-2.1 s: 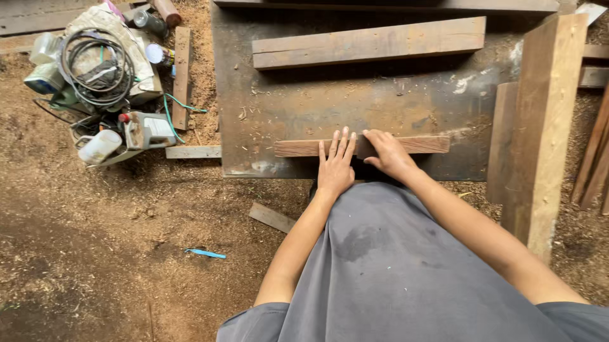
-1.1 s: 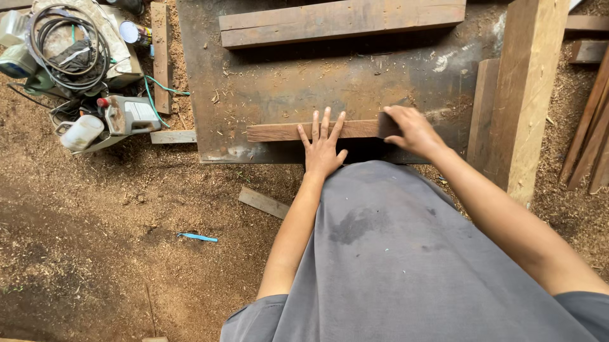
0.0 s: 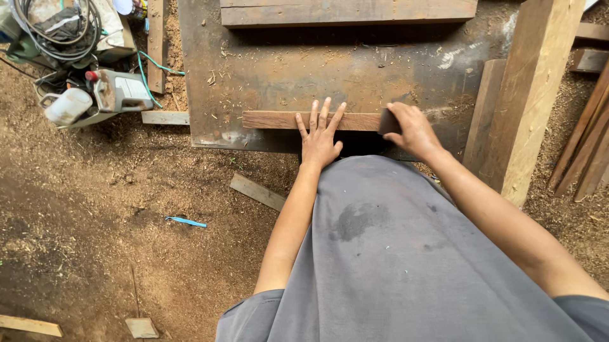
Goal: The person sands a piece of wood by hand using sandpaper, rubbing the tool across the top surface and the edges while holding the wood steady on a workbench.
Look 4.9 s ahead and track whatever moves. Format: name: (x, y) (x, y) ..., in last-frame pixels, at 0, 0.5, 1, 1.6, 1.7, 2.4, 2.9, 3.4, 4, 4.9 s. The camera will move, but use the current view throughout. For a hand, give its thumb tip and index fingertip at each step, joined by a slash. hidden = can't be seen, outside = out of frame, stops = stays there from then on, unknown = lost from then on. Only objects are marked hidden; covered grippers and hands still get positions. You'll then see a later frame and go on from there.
reddish-brown wooden board: (332, 122) (319, 114) (313, 111) (300, 110) (300, 111) (304, 113) (311, 118) (330, 121) (336, 121) (337, 109)
dark sandpaper sheet: (389, 122) (359, 110) (288, 110) (244, 113) (247, 112) (266, 115) (302, 118) (353, 122) (398, 122) (359, 108)
left hand: (336, 145)/(344, 105) (319, 140)/(312, 102) (266, 139)/(251, 102) (234, 131)/(220, 102) (234, 132)/(221, 103) (250, 122)/(235, 99) (278, 133)/(267, 100) (324, 143)/(322, 104) (348, 151)/(357, 113) (326, 142)/(329, 105)
right hand: (383, 138)/(386, 104) (358, 129)/(358, 96) (293, 125)/(284, 95) (251, 128)/(239, 97) (251, 128)/(242, 97) (270, 129)/(263, 97) (303, 133)/(299, 102) (353, 138)/(353, 105) (395, 139)/(400, 104) (359, 125)/(357, 89)

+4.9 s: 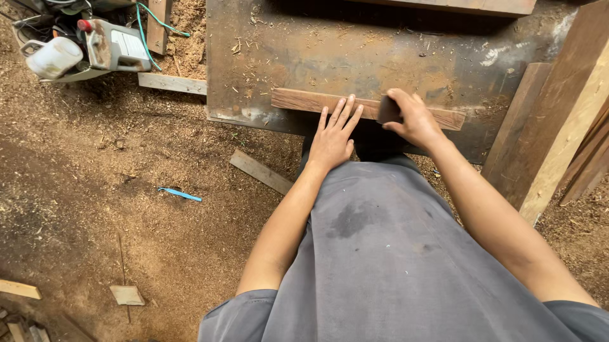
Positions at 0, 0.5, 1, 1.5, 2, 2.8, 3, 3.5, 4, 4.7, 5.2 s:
reddish-brown wooden board: (367, 109) (363, 110) (359, 112) (363, 114) (361, 114) (362, 114) (360, 113) (358, 113) (370, 114) (358, 111) (362, 121)
dark sandpaper sheet: (388, 110) (394, 111) (377, 111) (363, 114) (373, 115) (377, 117) (381, 116) (381, 112) (367, 112) (294, 103) (315, 113)
left hand: (349, 141)/(361, 105) (346, 141)/(356, 102) (331, 136)/(339, 99) (334, 139)/(339, 101) (363, 132)/(365, 100) (366, 131)/(369, 97) (366, 130)/(367, 96) (367, 128)/(368, 95) (353, 125)/(357, 96) (286, 118)/(286, 87) (297, 132)/(293, 88)
right hand: (386, 127)/(390, 91) (390, 130)/(396, 94) (373, 130)/(380, 95) (363, 131)/(362, 96) (372, 133)/(377, 96) (380, 137)/(382, 100) (387, 135)/(393, 98) (386, 131)/(389, 96) (370, 130)/(374, 96) (303, 121)/(300, 85) (319, 130)/(319, 95)

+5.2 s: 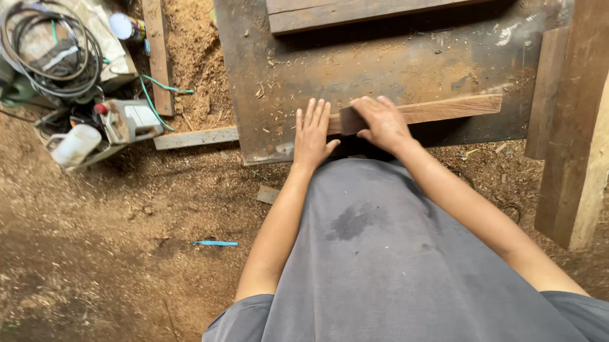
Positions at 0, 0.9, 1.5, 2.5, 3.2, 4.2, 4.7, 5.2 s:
reddish-brown wooden board: (403, 114) (405, 113) (387, 131) (391, 127) (383, 123) (394, 128) (389, 126) (482, 157)
dark sandpaper sheet: (353, 120) (427, 104) (402, 123) (423, 112) (435, 108) (460, 118) (447, 117) (603, 161)
left hand: (338, 142)/(327, 101) (394, 122)/(406, 100) (379, 143)/(384, 118) (376, 138)/(377, 121) (372, 137)/(368, 120) (397, 144)/(403, 108) (416, 132)/(425, 109) (485, 172)/(502, 130)
right hand: (360, 134)/(354, 102) (428, 119)/(430, 113) (402, 135)/(400, 125) (417, 119)/(414, 112) (425, 110)/(428, 108) (448, 126)/(445, 118) (450, 127)/(450, 120) (588, 202)/(599, 171)

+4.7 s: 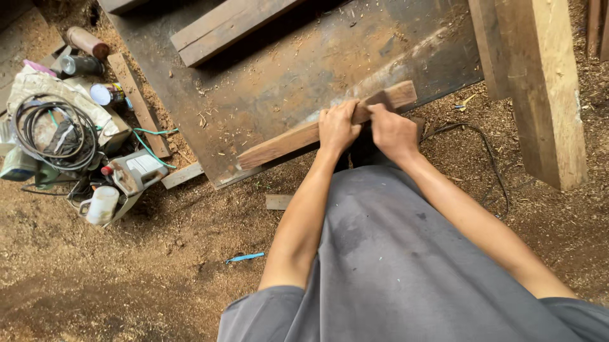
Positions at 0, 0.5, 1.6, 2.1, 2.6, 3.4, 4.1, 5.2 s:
reddish-brown wooden board: (328, 126) (352, 160) (307, 185) (295, 204) (303, 190) (311, 198) (321, 189) (319, 194)
dark sandpaper sheet: (374, 105) (402, 159) (309, 206) (298, 191) (309, 156) (298, 189) (314, 229) (312, 235)
left hand: (357, 124)/(357, 100) (360, 173)/(360, 131) (332, 192)/(299, 159) (326, 199)/(269, 169) (324, 204)/(280, 170) (345, 217)/(286, 158) (342, 197)/(291, 151) (338, 208)/(298, 156)
right hand: (379, 114)/(379, 106) (405, 199)/(401, 170) (309, 233)/(266, 177) (286, 216)/(257, 190) (304, 177)/(290, 159) (300, 224)/(283, 214) (332, 261)/(316, 262) (328, 260)/(318, 260)

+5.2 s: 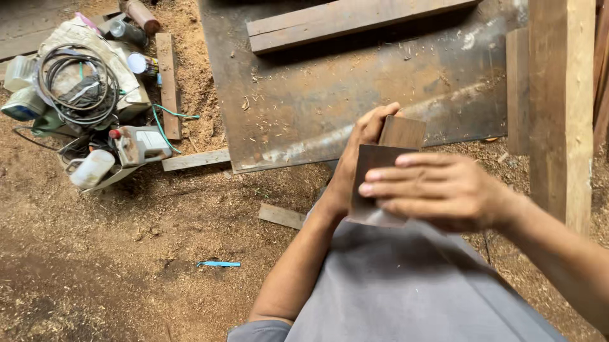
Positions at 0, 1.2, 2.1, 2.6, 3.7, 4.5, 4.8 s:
dark sandpaper sheet: (383, 184) (382, 158) (395, 110) (386, 142) (386, 159) (378, 179) (390, 166)
left hand: (405, 171)/(391, 108) (403, 184)/(385, 111) (404, 179)/(386, 101) (410, 189)/(401, 111) (419, 186)/(405, 116) (412, 155)/(406, 110) (414, 189)/(394, 108)
right hand: (395, 209)/(383, 210) (392, 174)/(382, 172) (406, 138)/(401, 136) (393, 152)/(374, 167) (401, 171)/(385, 171) (403, 208)/(399, 202) (410, 203)/(392, 199)

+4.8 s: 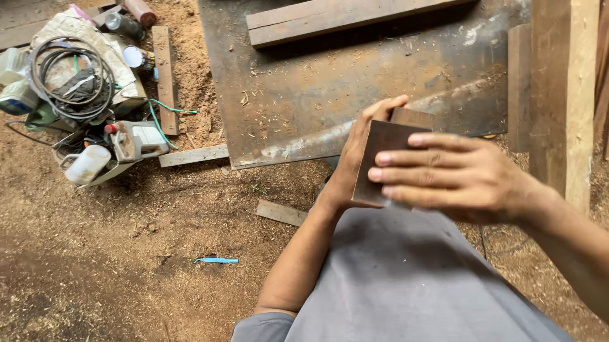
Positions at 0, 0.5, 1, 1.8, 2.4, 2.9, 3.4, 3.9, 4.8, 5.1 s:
reddish-brown wooden board: (400, 147) (391, 149) (390, 148) (393, 152) (393, 152) (390, 149) (389, 147) (395, 149) (390, 135) (378, 143)
dark sandpaper sheet: (390, 164) (404, 146) (429, 117) (403, 168) (397, 175) (417, 133) (418, 124) (391, 178) (458, 107) (411, 126)
left hand: (413, 187)/(395, 105) (414, 190)/(393, 100) (414, 189)/(388, 100) (414, 198)/(391, 103) (414, 200)/(391, 101) (407, 191)/(387, 99) (407, 191)/(384, 97) (410, 180)/(388, 100) (387, 173)/(382, 111) (400, 161)/(384, 105)
right hand: (409, 201)/(391, 198) (413, 182)/(403, 179) (434, 156)/(424, 148) (414, 205)/(400, 196) (411, 211)/(406, 209) (415, 165)/(408, 165) (416, 164)/(411, 156) (390, 210)/(383, 209) (461, 121)/(458, 118) (397, 157)/(388, 157)

